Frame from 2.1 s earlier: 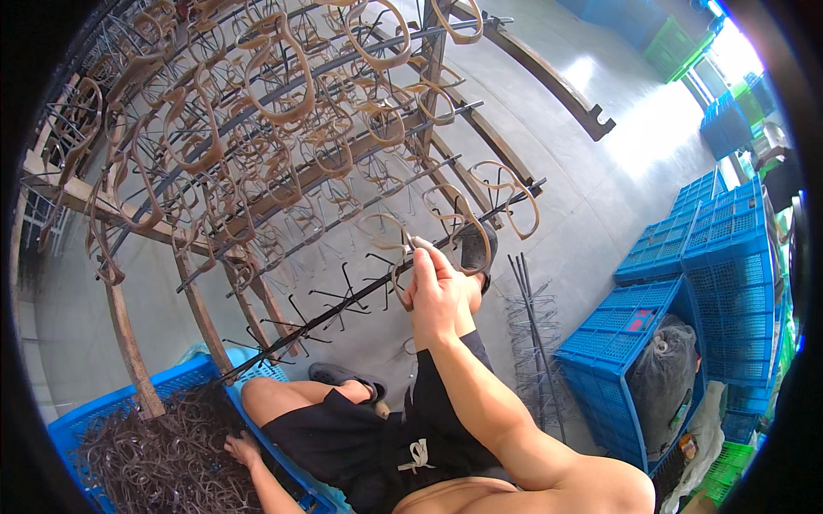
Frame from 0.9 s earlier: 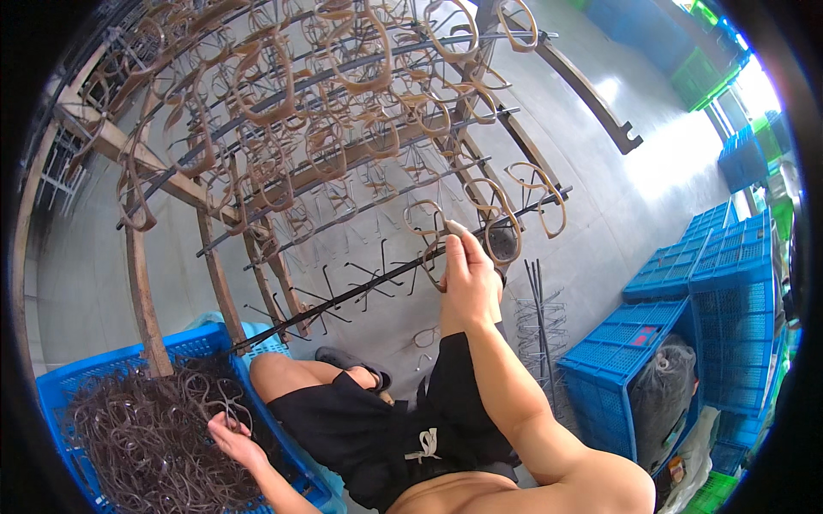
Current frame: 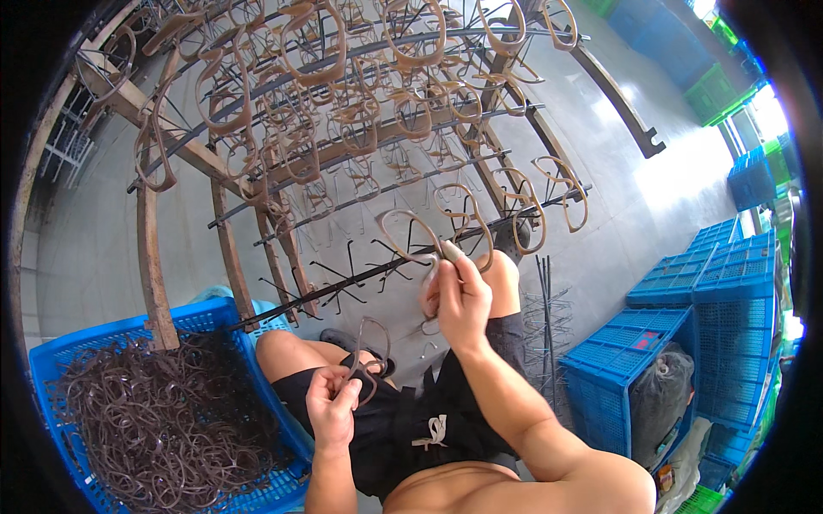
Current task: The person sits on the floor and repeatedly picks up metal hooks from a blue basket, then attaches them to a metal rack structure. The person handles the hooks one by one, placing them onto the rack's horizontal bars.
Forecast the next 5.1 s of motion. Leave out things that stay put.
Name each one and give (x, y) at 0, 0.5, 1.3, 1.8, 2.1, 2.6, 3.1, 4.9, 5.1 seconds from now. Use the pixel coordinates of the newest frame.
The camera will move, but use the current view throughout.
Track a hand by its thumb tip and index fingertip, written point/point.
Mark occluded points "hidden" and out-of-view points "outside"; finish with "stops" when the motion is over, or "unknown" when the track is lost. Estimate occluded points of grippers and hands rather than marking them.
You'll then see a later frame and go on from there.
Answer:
brown eyeglass frame: (418, 251) (405, 253) (386, 255) (389, 255) stops
brown eyeglass frame: (368, 360) (376, 355) (380, 359) (366, 353) (365, 350) (372, 376) (371, 267) (361, 264) (360, 262)
left hand: (355, 383)/(346, 375) (356, 377)/(353, 372) (361, 380)/(361, 374) (341, 378)/(345, 372) (338, 378)/(343, 374) (348, 378)/(350, 375) (240, 357)/(231, 357) (222, 392)/(224, 376) (230, 383)/(233, 367)
right hand: (440, 269)/(439, 247) (429, 254)/(424, 242) (405, 264)/(404, 246) (408, 261)/(408, 244) (409, 256)/(412, 239) (376, 378)/(371, 361) (371, 275)/(370, 263) (344, 272)/(350, 253) (344, 269)/(348, 251)

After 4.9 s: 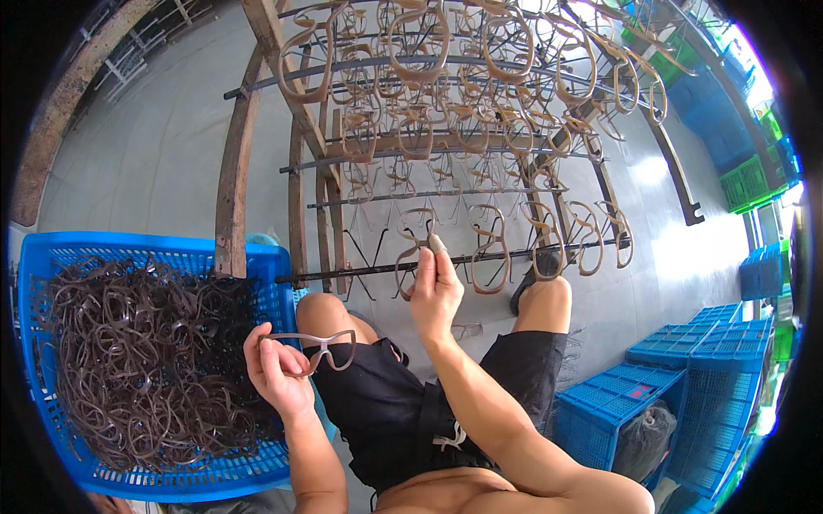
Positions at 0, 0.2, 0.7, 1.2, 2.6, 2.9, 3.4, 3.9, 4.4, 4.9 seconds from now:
brown eyeglass frame: (315, 350) (326, 346) (360, 354) (373, 267) (377, 257) (379, 257) (365, 252) (381, 280) (380, 265) (380, 265)
left hand: (259, 342)/(266, 325) (274, 334)/(283, 318) (309, 332)/(325, 319) (308, 265)/(311, 258) (361, 267)/(348, 264) (362, 265)/(350, 264) (335, 263)/(340, 272) (326, 280)/(327, 284) (256, 326)/(257, 324) (263, 298)/(271, 292)
right hand: (426, 252)/(432, 237) (426, 249)/(431, 235) (429, 270)/(450, 244) (388, 289)/(391, 269) (394, 251)/(393, 242) (395, 251)/(391, 241) (361, 258)/(371, 240) (388, 280)/(392, 271) (384, 347)/(393, 334) (457, 328)/(449, 307)

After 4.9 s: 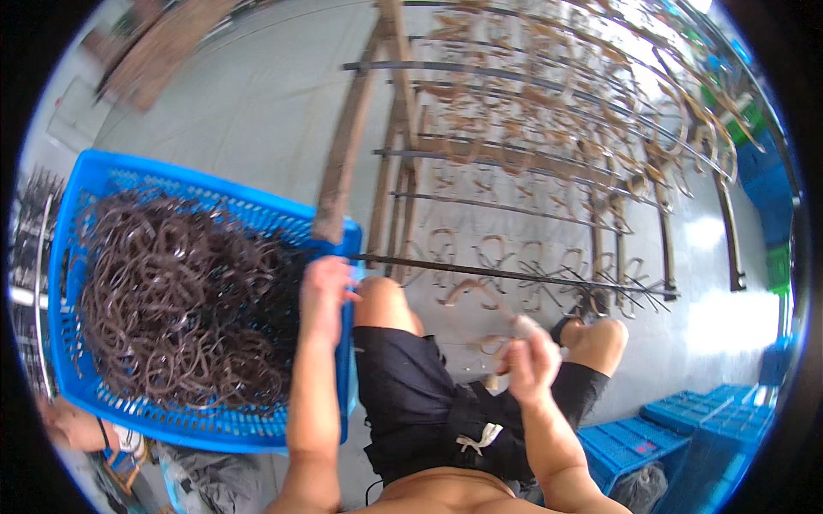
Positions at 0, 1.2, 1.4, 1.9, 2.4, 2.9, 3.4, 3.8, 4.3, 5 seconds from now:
brown eyeglass frame: (482, 298) (652, 283) (650, 282) (645, 281) (650, 282) (659, 288) stops
brown eyeglass frame: hidden hidden hidden (302, 289) (306, 304) (502, 340) (623, 282) (620, 276) (609, 277) (613, 280)
brown eyeglass frame: hidden hidden hidden hidden hidden (484, 348) (497, 370) (487, 377) (464, 377) (562, 367)
left hand: (329, 270)/(336, 266) (288, 308)/(294, 302) (291, 307)/(294, 301) (293, 298)/(279, 279) (299, 315)/(303, 310) (489, 375)/(486, 367) (474, 387)/(483, 376) (453, 377)/(457, 362) (433, 377)/(428, 390) (523, 369)/(520, 383)
right hand: (516, 340)/(514, 319) (662, 299)/(659, 288) (657, 297)/(656, 284) (651, 296)/(652, 284) (660, 293)/(658, 282) (518, 381)/(523, 356) (634, 301)/(635, 289) (630, 299)/(630, 285) (614, 294)/(620, 279) (623, 293)/(627, 280)

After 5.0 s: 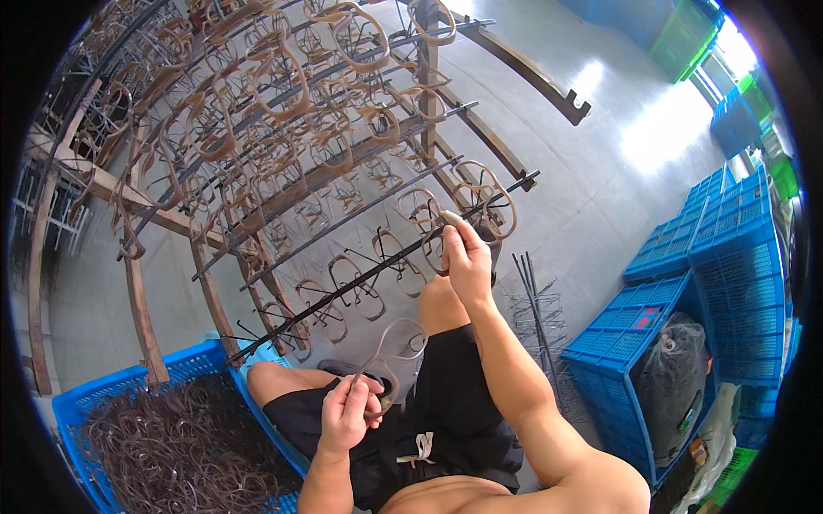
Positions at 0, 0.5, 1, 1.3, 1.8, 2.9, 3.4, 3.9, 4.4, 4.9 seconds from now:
brown eyeglass frame: (391, 364) (373, 396) (389, 256) (378, 260) (368, 257) (392, 254) (367, 266) stops
brown eyeglass frame: hidden hidden hidden hidden hidden (235, 457) (291, 387) (343, 325) (346, 286) (323, 292)
left hand: (359, 384)/(377, 393) (365, 393)/(371, 395) (236, 395)/(225, 397) (235, 395)/(231, 392) (230, 409)/(223, 403) (233, 461)/(223, 455) (299, 437)/(286, 424) (223, 412)/(226, 409) (257, 434)/(258, 433) (247, 437)/(254, 439)
right hand: (446, 235)/(447, 218) (396, 387)/(389, 354) (417, 262)/(411, 252) (407, 262)/(399, 250) (390, 258)/(384, 246) (399, 265)/(411, 250) (319, 408)/(313, 374) (376, 346)/(370, 329) (363, 288)/(358, 276) (332, 297)/(334, 280)

